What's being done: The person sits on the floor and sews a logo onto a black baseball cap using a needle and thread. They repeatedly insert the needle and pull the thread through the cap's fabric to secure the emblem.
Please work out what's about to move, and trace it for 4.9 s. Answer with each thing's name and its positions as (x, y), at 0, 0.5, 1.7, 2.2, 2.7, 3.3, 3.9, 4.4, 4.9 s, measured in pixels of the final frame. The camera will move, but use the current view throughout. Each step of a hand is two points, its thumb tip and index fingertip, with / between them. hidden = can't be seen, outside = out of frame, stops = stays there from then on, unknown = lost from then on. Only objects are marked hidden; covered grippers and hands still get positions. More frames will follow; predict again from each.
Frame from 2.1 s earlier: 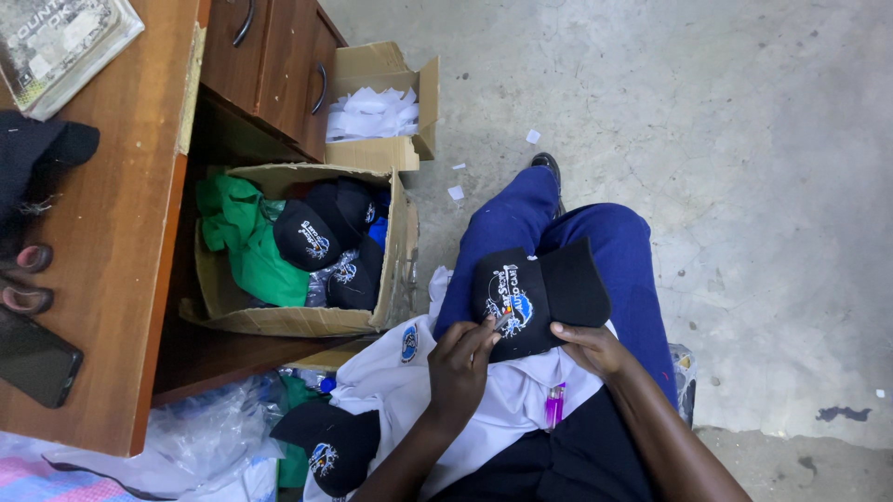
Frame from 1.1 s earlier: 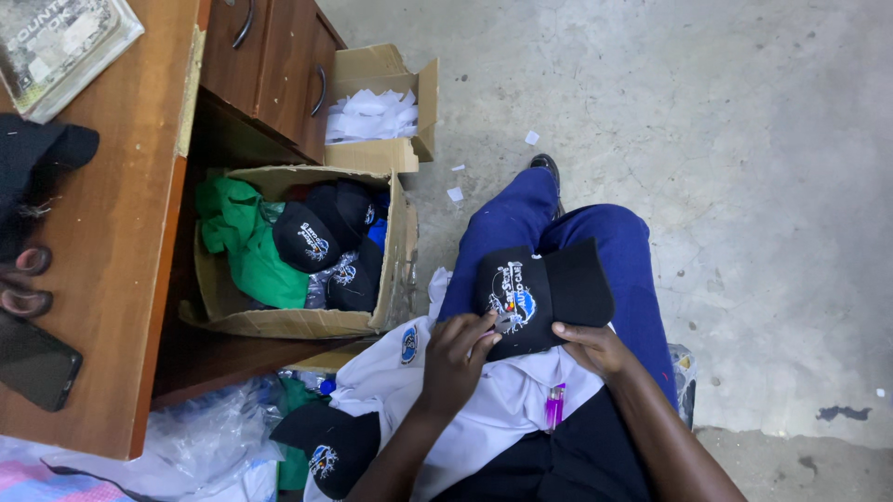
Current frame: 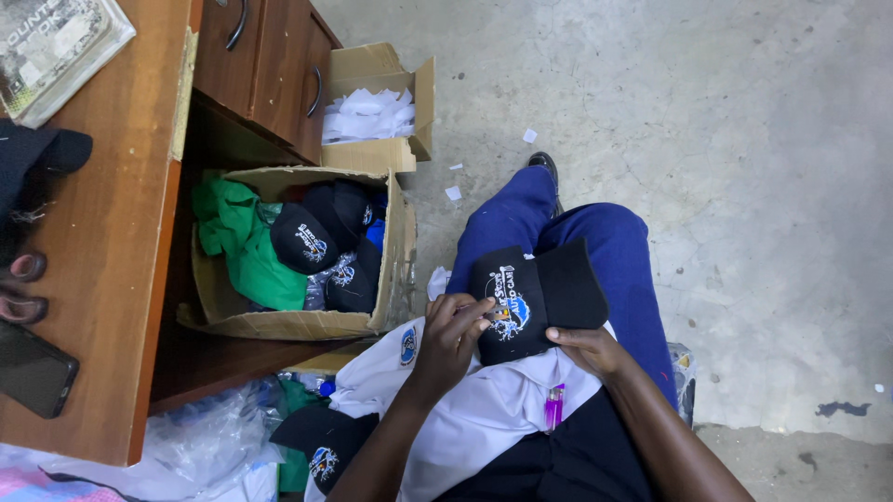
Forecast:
small pink thread snips: (491, 312) (476, 314) (493, 313) (485, 304) (485, 312) (489, 307) (497, 316) (487, 313) (497, 335)
left hand: (487, 329)/(496, 309) (489, 331)/(494, 313) (490, 332)/(491, 311) (498, 320)/(499, 300) (497, 334)/(504, 318) (496, 326)/(502, 317) (495, 333)/(502, 318) (501, 332)/(508, 317) (495, 352)/(492, 330)

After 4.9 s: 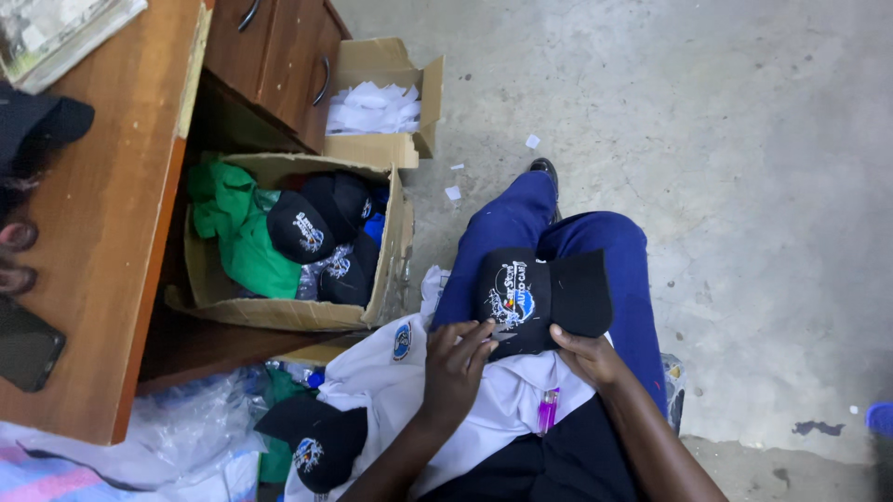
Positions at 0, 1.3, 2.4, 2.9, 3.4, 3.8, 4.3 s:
small pink thread snips: (498, 335) (487, 324) (484, 322) (480, 329) (470, 326) stops
left hand: (495, 352)/(494, 330) (492, 344)/(482, 323) (486, 343)/(482, 323) (478, 353)/(476, 327) (479, 344)/(483, 319) (473, 341)/(479, 321) (473, 346)/(476, 322)

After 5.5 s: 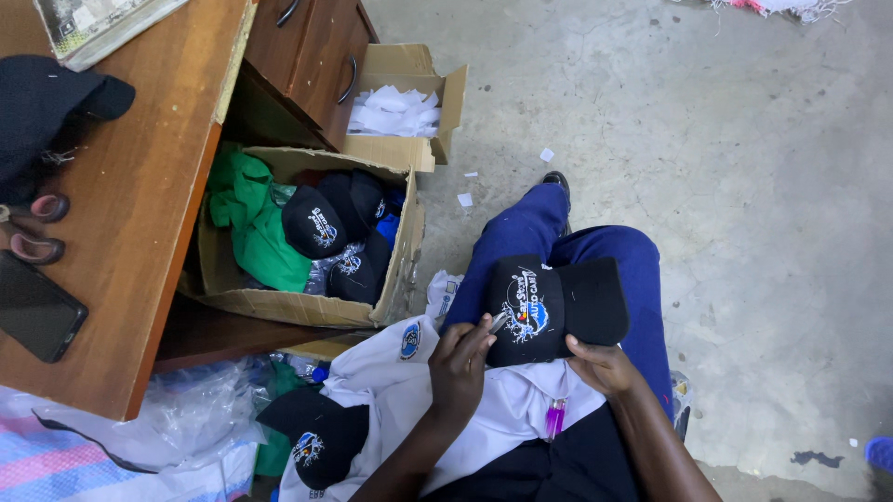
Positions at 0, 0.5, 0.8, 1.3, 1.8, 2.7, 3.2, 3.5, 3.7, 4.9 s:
black baseball cap with embroidered logo: (554, 308) (554, 308) (554, 309) (556, 307) (556, 308) (551, 310) (540, 291) (547, 319) (526, 324) (536, 386)
small pink thread snips: (497, 323) (497, 322) (497, 324) (502, 331) (497, 326) (465, 311) (485, 277) (470, 279) (444, 291) (522, 431)
left hand: (491, 344)/(490, 323) (493, 344)/(493, 322) (493, 345)/(493, 322) (499, 353)/(500, 329) (490, 345)/(491, 321) (477, 327)/(477, 299) (517, 304)/(507, 277) (500, 306)/(490, 272) (485, 288)/(484, 296) (512, 450)/(536, 419)
right hand: (569, 345)/(543, 327) (568, 344)/(546, 322) (569, 345)/(547, 322) (571, 344)/(552, 320) (571, 345)/(551, 322) (564, 350)/(550, 318) (554, 285)/(550, 257) (568, 281)/(548, 287) (571, 292)/(586, 271) (568, 412)/(555, 393)

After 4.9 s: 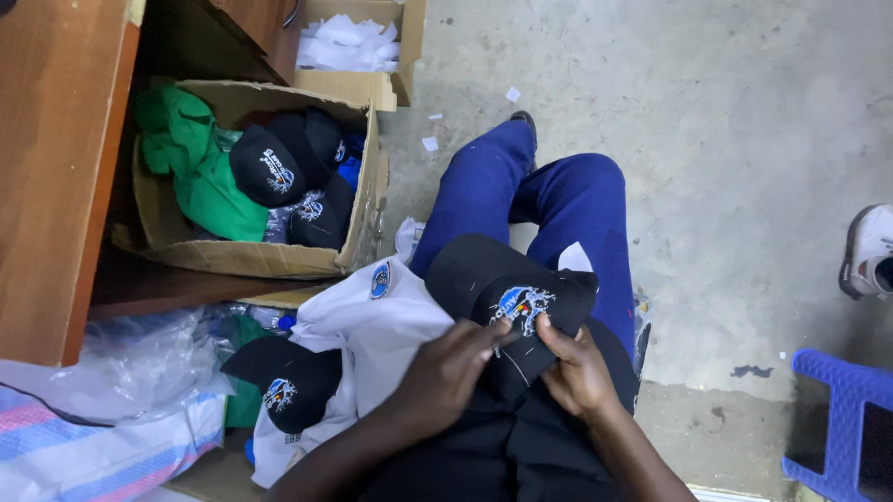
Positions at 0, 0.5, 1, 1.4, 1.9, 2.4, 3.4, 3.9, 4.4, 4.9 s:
black baseball cap with embroidered logo: (509, 304) (516, 305) (512, 309) (505, 313) (501, 316) (501, 316) (496, 317) (499, 319) stops
small pink thread snips: (497, 343) (515, 352) (514, 355) (508, 358) (504, 362) (510, 360) (511, 360) (507, 368) (514, 369) (516, 370)
left hand: (487, 361)/(510, 330) (518, 370)/(519, 337) (512, 370)/(518, 344) (506, 376)/(515, 347) (498, 378)/(513, 349) (503, 376)/(518, 349) (501, 376)/(514, 358) (500, 384)/(507, 357) (509, 385)/(515, 356) (513, 389)/(515, 357)
right hand: (541, 324)/(528, 309) (547, 329)/(545, 309) (537, 333)/(539, 321) (534, 336)/(532, 329) (525, 342)/(526, 330) (519, 338)/(528, 343) (531, 340)/(528, 348) (532, 339)/(525, 334) (534, 336)/(525, 328) (541, 334)/(533, 318)

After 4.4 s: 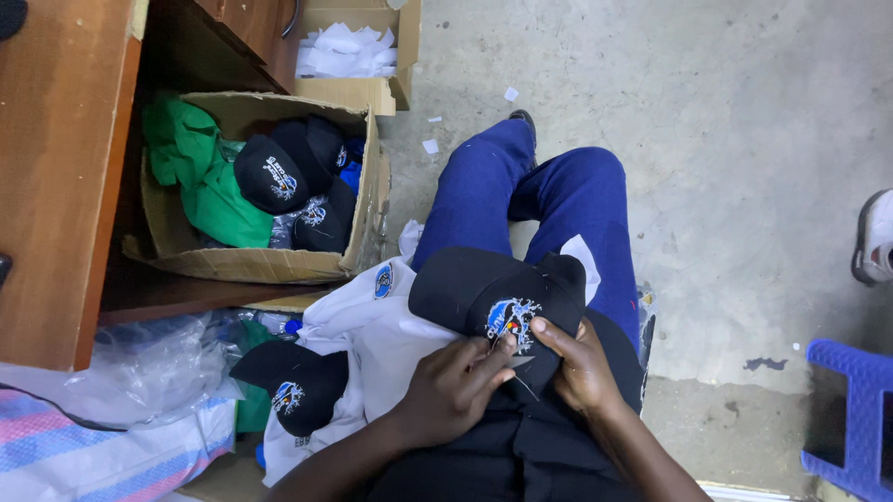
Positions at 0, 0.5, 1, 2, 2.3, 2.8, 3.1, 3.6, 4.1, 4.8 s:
black baseball cap with embroidered logo: (501, 310) (504, 310) (507, 308) (506, 309) (509, 310) (506, 312) (510, 309) (514, 305) (518, 300) (521, 295)
right hand: (533, 328)/(524, 321) (541, 326)/(532, 312) (545, 327)/(537, 304) (544, 331)/(539, 308) (544, 338)/(538, 315) (544, 336)/(537, 314) (544, 334)/(537, 318) (562, 327)/(555, 302) (558, 333)/(557, 305) (554, 327)/(544, 321)

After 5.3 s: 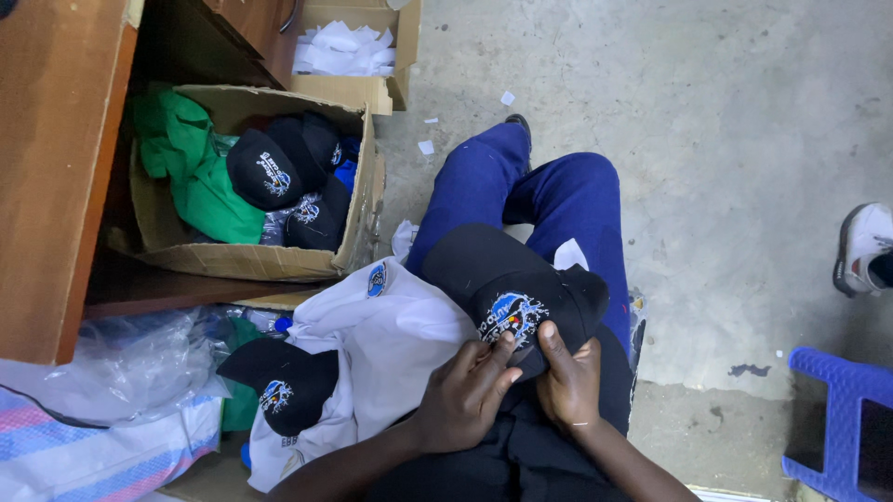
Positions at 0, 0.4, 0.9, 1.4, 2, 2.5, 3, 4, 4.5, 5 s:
black baseball cap with embroidered logo: (516, 297) (515, 299) (512, 301) (510, 302) (509, 302) (508, 303) (505, 306) stops
small pink thread snips: (516, 356) (515, 348) (513, 351) (505, 347) (509, 345) (505, 346) (500, 350) (501, 346) (501, 346) (500, 339)
left hand: (518, 384)/(511, 345) (513, 373)/(514, 347) (514, 374)/(509, 344) (506, 372)/(502, 342) (510, 374)/(505, 343) (502, 370)/(504, 336) (498, 369)/(509, 350) (497, 371)/(499, 335) (503, 373)/(499, 339) (492, 361)/(494, 334)
right hand: (545, 328)/(545, 346) (548, 329)/(554, 357) (540, 333)/(534, 326) (545, 334)/(538, 319) (546, 336)/(542, 310) (543, 330)/(532, 317) (540, 334)/(535, 315) (539, 334)/(522, 313) (539, 339)/(527, 313) (543, 337)/(531, 315)

